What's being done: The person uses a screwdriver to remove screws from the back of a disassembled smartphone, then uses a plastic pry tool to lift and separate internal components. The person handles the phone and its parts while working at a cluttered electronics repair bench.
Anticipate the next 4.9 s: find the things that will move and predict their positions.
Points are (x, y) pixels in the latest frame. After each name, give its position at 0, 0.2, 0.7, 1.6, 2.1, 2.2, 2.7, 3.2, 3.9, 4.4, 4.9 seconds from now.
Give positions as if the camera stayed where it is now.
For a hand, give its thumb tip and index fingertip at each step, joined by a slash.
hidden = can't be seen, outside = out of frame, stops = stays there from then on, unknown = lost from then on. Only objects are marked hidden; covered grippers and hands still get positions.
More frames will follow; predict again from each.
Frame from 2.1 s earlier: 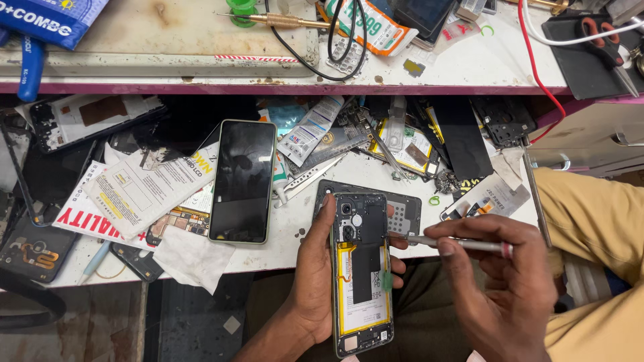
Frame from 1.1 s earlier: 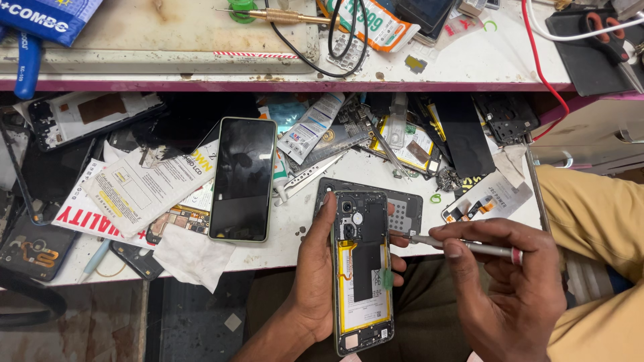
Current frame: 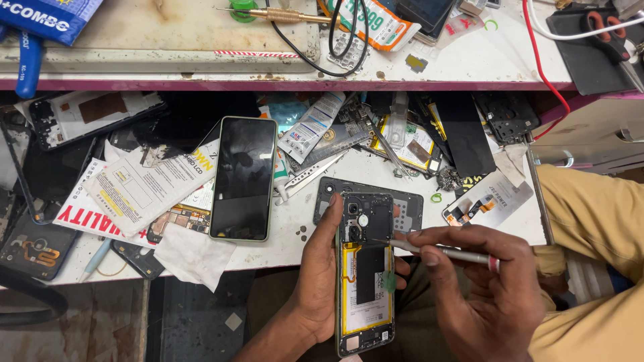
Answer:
silver screwdriver with red cap: (438, 251) (434, 252) (417, 231) (424, 239) (458, 222) (459, 223) (457, 222) (452, 215) (448, 206) (454, 214) (452, 224)
left hand: (329, 199)/(398, 212) (330, 199)/(397, 212) (328, 201)/(393, 219) (324, 198)/(390, 215) (330, 199)/(401, 214) (330, 198)/(401, 214) (331, 201)/(401, 216) (331, 202)/(400, 219) (331, 198)/(397, 216) (333, 197)/(397, 217) (337, 199)/(404, 223)
right hand: (434, 251)/(462, 234) (429, 252)/(458, 234) (412, 228)/(427, 210) (421, 244)/(445, 216) (452, 222)/(484, 201) (449, 221)/(479, 200) (444, 211)/(475, 207) (447, 211)/(472, 213) (440, 206)/(467, 180) (455, 219)/(480, 199) (444, 225)/(470, 208)

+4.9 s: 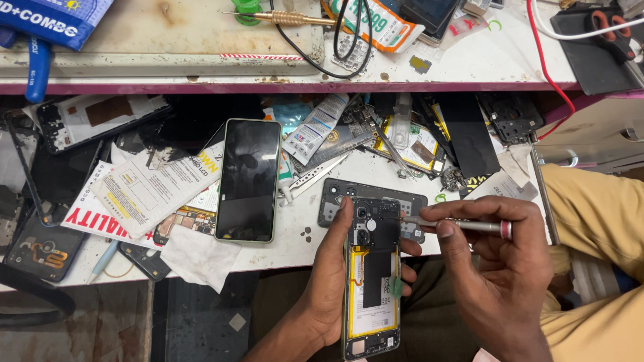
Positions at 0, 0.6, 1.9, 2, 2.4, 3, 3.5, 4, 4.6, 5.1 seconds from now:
opened smartphone with exposed battery: (373, 279) (376, 282) (373, 282) (371, 280) (376, 265) (365, 256) (350, 250) (371, 272) (376, 281) (376, 284)
silver screwdriver with red cap: (456, 224) (442, 214) (474, 220) (476, 219) (446, 216) (448, 214) (492, 226) (481, 227) (465, 205) (466, 210)
left hand: (340, 200)/(407, 224) (338, 205)/(408, 232) (341, 203)/(409, 225) (337, 202)/(405, 223) (333, 191)/(410, 217) (323, 188)/(389, 205) (310, 177)/(378, 201) (338, 195)/(410, 220) (344, 202)/(413, 224) (346, 203)/(416, 230)
right hand: (447, 226)/(473, 208) (434, 228)/(446, 207) (473, 223)/(504, 205) (475, 223)/(505, 205) (445, 219)/(463, 203) (446, 217)/(465, 203) (488, 222)/(513, 210) (478, 229)/(509, 215) (449, 211)/(471, 180) (460, 211)/(484, 185)

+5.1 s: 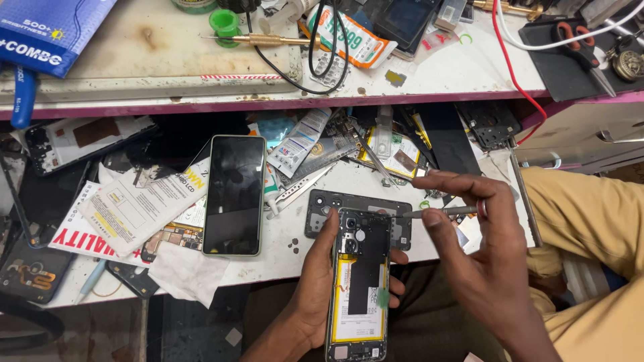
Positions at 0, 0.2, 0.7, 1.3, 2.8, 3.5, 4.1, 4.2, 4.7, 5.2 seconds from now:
opened smartphone with exposed battery: (359, 288) (359, 287) (356, 282) (357, 287) (363, 297) (364, 293) (366, 295) stops
silver screwdriver with red cap: (437, 212) (436, 213) (452, 220) (425, 224) (418, 216) (440, 227) (416, 229) (413, 229) (406, 212) (411, 215)
left hand: (327, 211)/(396, 234) (329, 211)/(393, 238) (325, 210)/(384, 233) (326, 213)/(391, 234) (334, 221)/(394, 252) (336, 217)/(396, 252) (335, 220)/(400, 249) (334, 221)/(400, 246) (338, 226)/(399, 254) (340, 222)/(401, 253)
right hand: (432, 213)/(451, 187) (442, 220)/(455, 192) (448, 216)/(467, 199) (425, 222)/(445, 205) (423, 208)/(432, 188) (442, 224)/(463, 204) (412, 229)/(434, 211) (405, 225)/(430, 214) (410, 201)/(417, 178) (422, 218)/(425, 187)

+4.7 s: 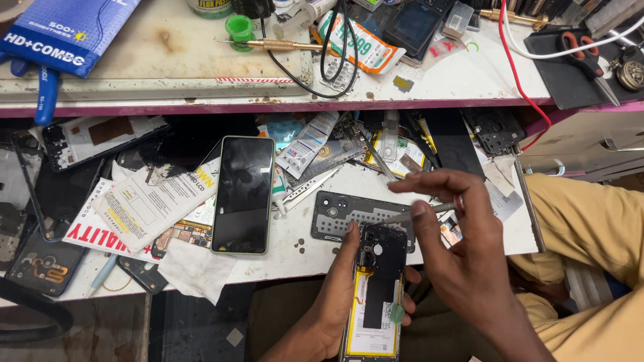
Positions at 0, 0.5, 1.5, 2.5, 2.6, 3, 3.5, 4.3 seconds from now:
opened smartphone with exposed battery: (375, 302) (374, 300) (365, 280) (359, 274) (358, 274) (360, 276) stops
silver screwdriver with red cap: (415, 214) (419, 217) (440, 221) (428, 224) (427, 224) (427, 220) (419, 219) (426, 223)
left hand: (346, 227)/(405, 256) (347, 224)/(406, 256) (317, 215)/(394, 232) (316, 209)/(383, 222) (317, 209)/(383, 223) (322, 212)/(386, 226) (329, 214)/(390, 227) (332, 213)/(393, 229)
right hand: (418, 203)/(425, 181) (430, 220)/(434, 189) (438, 216)/(450, 199) (422, 222)/(436, 206) (423, 222)/(435, 207) (424, 217)/(437, 203) (422, 220)/(435, 204) (426, 225)/(441, 210)

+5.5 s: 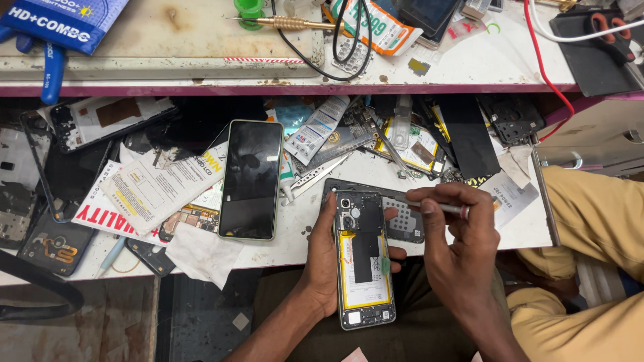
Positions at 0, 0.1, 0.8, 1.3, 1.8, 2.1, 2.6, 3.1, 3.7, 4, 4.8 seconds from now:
silver screwdriver with red cap: (433, 206) (433, 206) (438, 211) (433, 215) (436, 229) (432, 230) (428, 231) (425, 235) (414, 238) (414, 239) (407, 245)
left hand: (324, 194)/(388, 206) (324, 193)/(388, 207) (325, 194)/(390, 209) (327, 195)/(388, 205) (324, 193)/(387, 205) (323, 194)/(386, 203) (325, 195)/(385, 203) (326, 195)/(388, 206) (329, 195)/(398, 216) (328, 195)/(400, 216) (330, 195)/(392, 212)
right hand: (425, 202)/(439, 191) (428, 202)/(441, 190) (433, 206)/(448, 196) (427, 214)/(442, 201) (434, 225)/(451, 214) (433, 228)/(449, 215) (430, 228)/(445, 214) (425, 232)/(439, 218) (415, 236)/(427, 218) (417, 237)/(431, 221) (409, 243)/(425, 227)

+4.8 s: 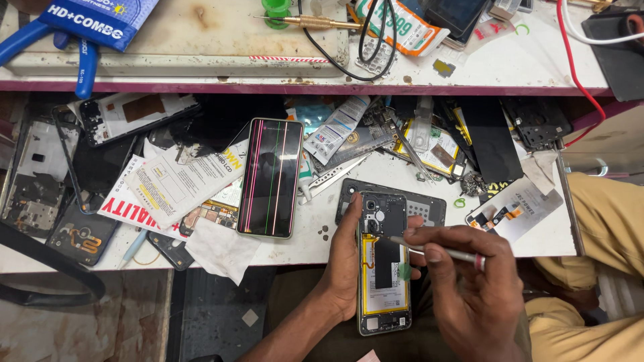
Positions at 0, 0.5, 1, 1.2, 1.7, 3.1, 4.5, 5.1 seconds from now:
silver screwdriver with red cap: (431, 248) (424, 243) (421, 226) (422, 226) (429, 235) (432, 221) (442, 223) (441, 225)
left hand: (350, 195)/(413, 215) (357, 200)/(414, 226) (353, 197)/(414, 224) (355, 197)/(415, 226) (354, 196)/(412, 226) (364, 201)/(427, 235) stops
right hand: (433, 246)/(450, 231) (419, 237)/(441, 222) (432, 239)/(431, 187) (432, 240)/(432, 189) (437, 241)/(448, 206) (432, 227)/(448, 179) (443, 222)/(463, 193) (439, 220)/(463, 197)

